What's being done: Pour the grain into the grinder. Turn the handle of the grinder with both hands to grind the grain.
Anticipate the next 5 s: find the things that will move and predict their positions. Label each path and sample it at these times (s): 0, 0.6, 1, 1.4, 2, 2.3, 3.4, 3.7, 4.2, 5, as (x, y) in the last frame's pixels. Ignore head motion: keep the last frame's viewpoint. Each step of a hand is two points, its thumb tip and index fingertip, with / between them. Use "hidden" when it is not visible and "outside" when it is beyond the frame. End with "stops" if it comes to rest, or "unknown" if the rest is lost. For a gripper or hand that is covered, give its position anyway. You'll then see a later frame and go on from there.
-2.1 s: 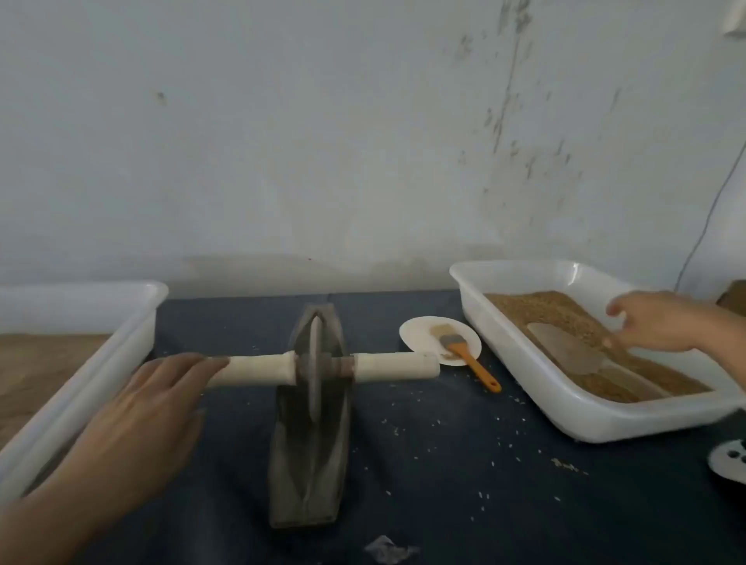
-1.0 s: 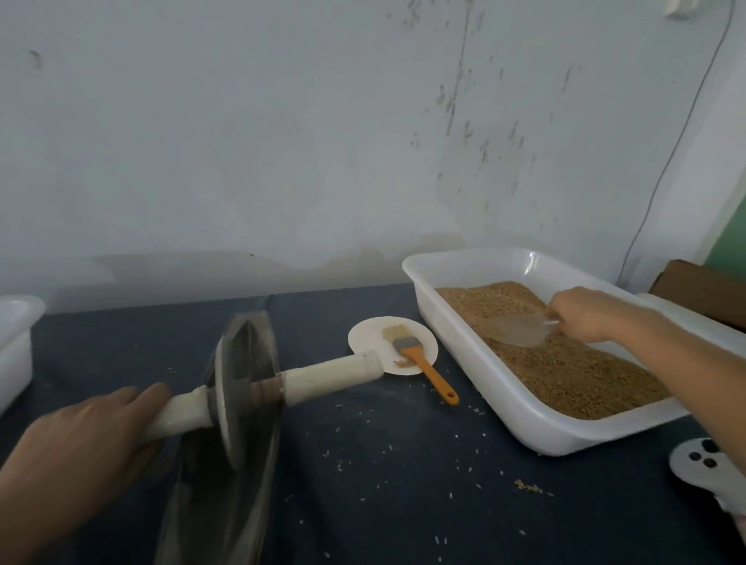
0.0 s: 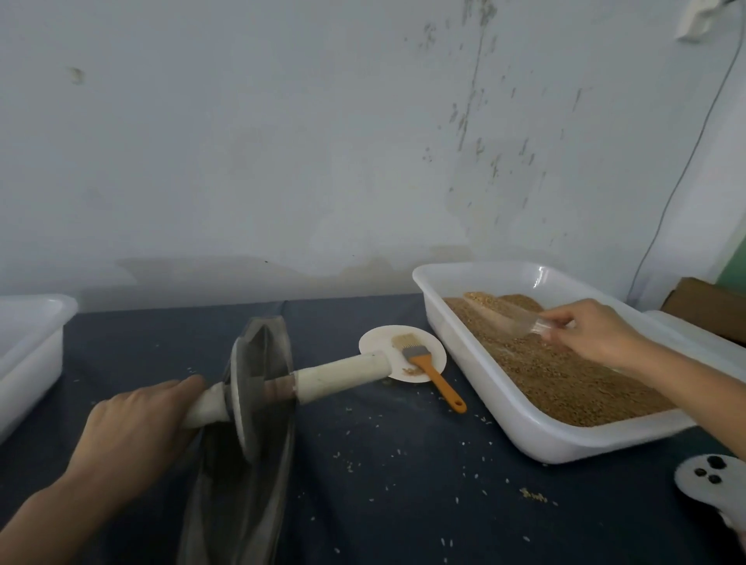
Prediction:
metal grinding wheel with white handles: (246, 398) (122, 343) (114, 375) (135, 387) hidden hidden (251, 401) (260, 381) (239, 466) (281, 437)
clear plastic scoop: (511, 317) (407, 351) (335, 391) (289, 401) hidden hidden (528, 357) stops
left hand: (189, 445)/(185, 424) (69, 382)/(50, 384) (42, 409)/(24, 416) (64, 422)/(52, 431) unknown
right hand: (542, 338)/(530, 323) (448, 380)/(424, 336) (363, 394)/(353, 390) (335, 380)/(312, 383) unknown

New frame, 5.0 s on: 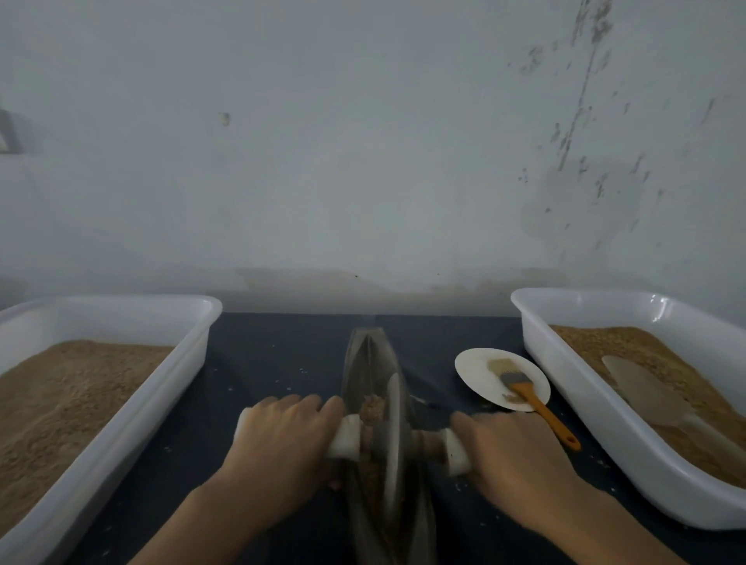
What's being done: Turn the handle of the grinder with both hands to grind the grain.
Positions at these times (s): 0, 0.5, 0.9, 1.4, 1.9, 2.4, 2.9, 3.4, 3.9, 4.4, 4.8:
metal grinding wheel with white handles: (395, 445) (378, 392) (379, 436) (391, 452) (378, 387) (377, 407) (388, 475) (373, 399) (373, 395) (387, 480) (378, 376)
left hand: (342, 467)/(336, 424) (322, 399)/(316, 388) (309, 441)/(302, 433) (299, 460)/(296, 451) (317, 389)/(309, 386) (309, 413)/(299, 407) (274, 511)/(278, 479) (310, 404)/(301, 397) (309, 402)/(301, 393) (256, 537)/(270, 489) (314, 373)/(307, 367)
right hand: (454, 467)/(455, 445) (432, 398)/(435, 386) (450, 439)/(451, 423) (473, 484)/(477, 460) (426, 391)/(436, 378) (445, 422)/(446, 402) (482, 517)/(477, 476) (435, 407)/(436, 390) (434, 402)/(437, 384) (491, 537)/(481, 482) (431, 383)/(437, 372)

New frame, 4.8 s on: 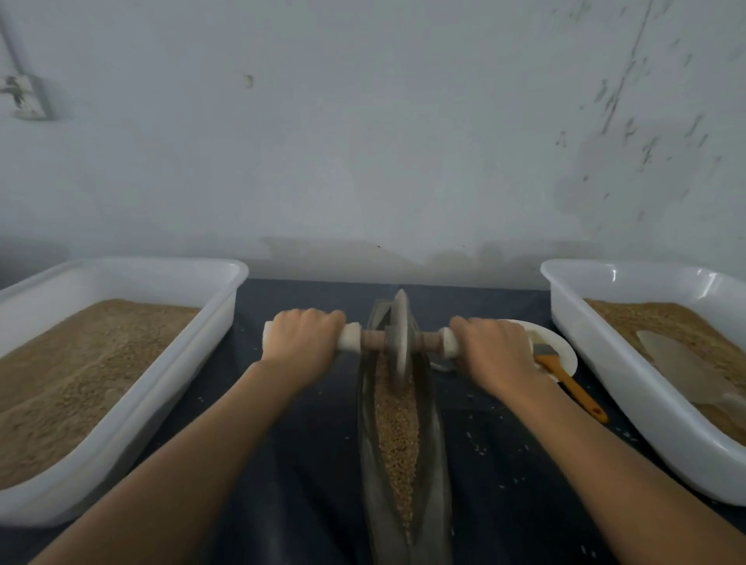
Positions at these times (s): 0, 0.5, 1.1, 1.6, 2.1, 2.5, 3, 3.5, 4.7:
metal grinding wheel with white handles: (400, 340) (404, 395) (409, 441) (400, 375) (395, 352) (411, 437) (397, 345) (395, 377) (409, 443)
left hand: (337, 336)/(330, 329) (315, 420)/(316, 394) (289, 488)/(300, 439) (326, 376)/(320, 366) (330, 355)/(321, 348) (291, 467)/(299, 433) (335, 343)/(327, 338) (324, 389)/(317, 376) (289, 474)/(302, 439)
right hand: (454, 350)/(460, 339) (478, 421)/(477, 395) (501, 497)/(491, 446) (461, 392)/(464, 371) (456, 368)/(461, 349) (494, 480)/(497, 439) (451, 357)/(458, 342) (468, 400)/(465, 374) (507, 500)/(492, 443)

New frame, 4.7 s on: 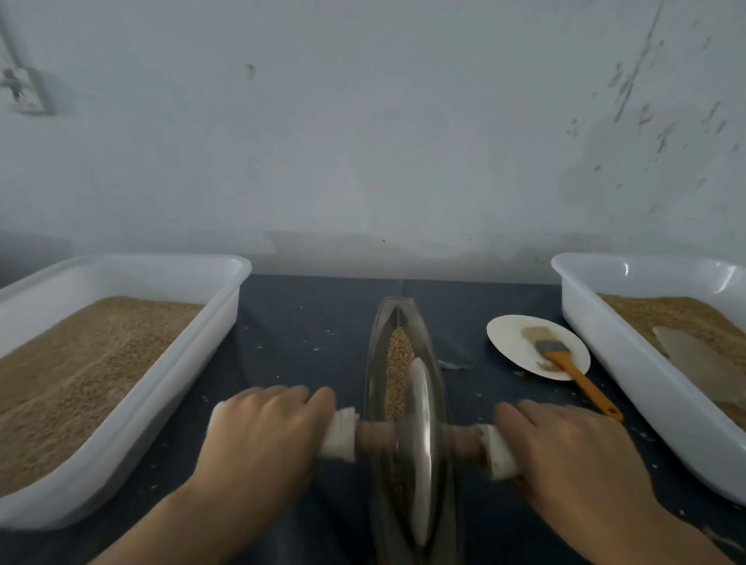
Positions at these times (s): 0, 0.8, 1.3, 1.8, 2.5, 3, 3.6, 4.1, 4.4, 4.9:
metal grinding wheel with white handles: (418, 445) (418, 455) (410, 371) (404, 362) (405, 377) (418, 460) (410, 433) (406, 349) (412, 459) (409, 355)
left hand: (295, 477)/(308, 441) (288, 489)/(296, 455) (331, 372)/(327, 360) (330, 365)/(325, 356) (320, 386)/(314, 374) (287, 521)/(301, 468) (334, 425)/(327, 409) (348, 349)/(340, 339) (306, 516)/(312, 471) (341, 359)/(335, 348)
right hand: (520, 504)/(504, 445) (528, 525)/(512, 459) (468, 390)/(473, 367) (485, 393)/(484, 366) (490, 401)/(488, 376) (516, 526)/(499, 460) (485, 468)/(479, 423) (461, 362)/(465, 342) (518, 516)/(506, 462) (461, 368)/(467, 346)

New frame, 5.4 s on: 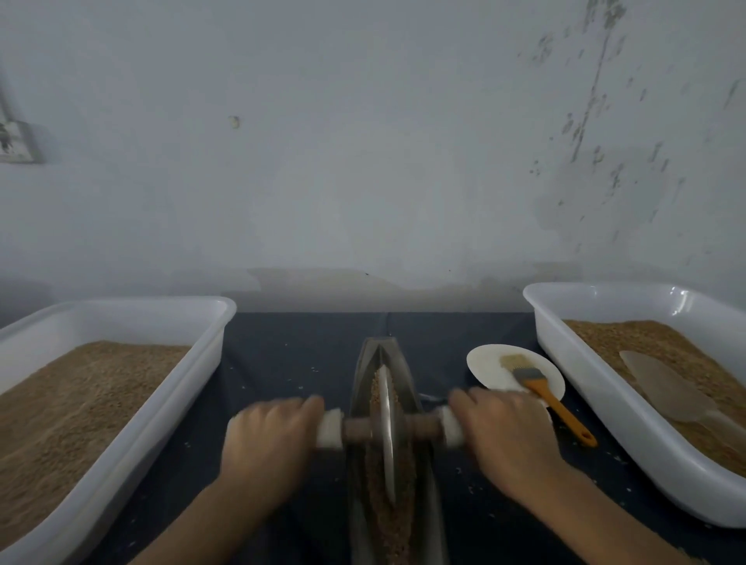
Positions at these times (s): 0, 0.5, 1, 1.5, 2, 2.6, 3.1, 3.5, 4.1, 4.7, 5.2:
metal grinding wheel with white handles: (387, 430) (401, 494) (402, 397) (382, 413) (403, 511) (404, 490) (386, 380) (400, 506) (407, 511) (393, 433) (388, 388)
left hand: (316, 456)/(311, 434) outside/(298, 516) (322, 403)/(322, 387) (316, 425)/(306, 417) outside/(275, 528) (287, 525)/(296, 487) (320, 383)/(312, 378) outside/(275, 525) (268, 539)/(274, 518) (305, 444)/(301, 428) (318, 388)/(309, 383)
right hand: (464, 456)/(458, 421) (481, 540)/(479, 494) (451, 416)/(458, 401) (471, 434)/(465, 406) (529, 552)/(502, 500) (506, 539)/(495, 485) (447, 391)/(451, 370) (522, 542)/(503, 494) (526, 559)/(509, 504) (473, 455)/(472, 429) (459, 401)/(463, 381)

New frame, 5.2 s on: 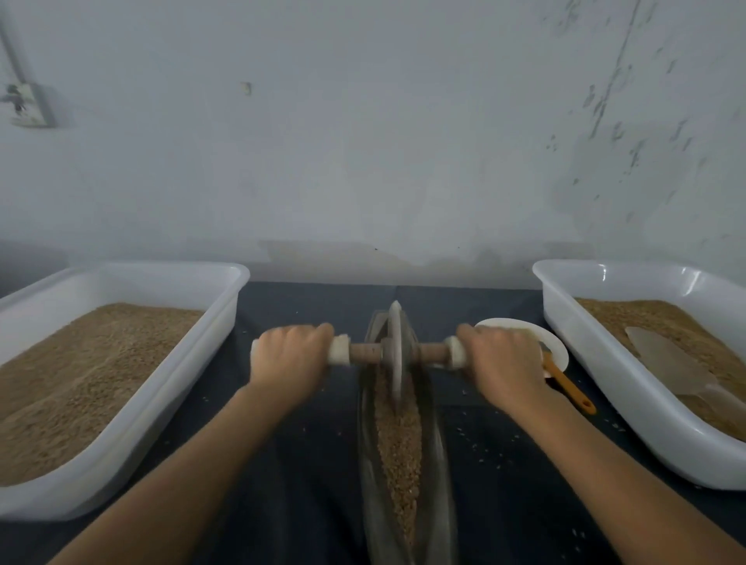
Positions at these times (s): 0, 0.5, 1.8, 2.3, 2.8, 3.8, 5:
metal grinding wheel with white handles: (396, 353) (410, 459) (405, 434) (389, 342) (405, 426) (394, 355) (400, 399)
left hand: (329, 351)/(321, 345) (282, 474)/(286, 464) (296, 458)/(294, 435) (327, 344)/(319, 344) (337, 439)/(334, 414) (332, 357)/(328, 351) (312, 429)/(313, 407)
right hand: (464, 368)/(469, 349) (528, 519)/(508, 462) (510, 469)/(508, 433) (464, 354)/(467, 335) (501, 477)/(496, 436) (459, 370)/(463, 349) (497, 439)/(490, 405)

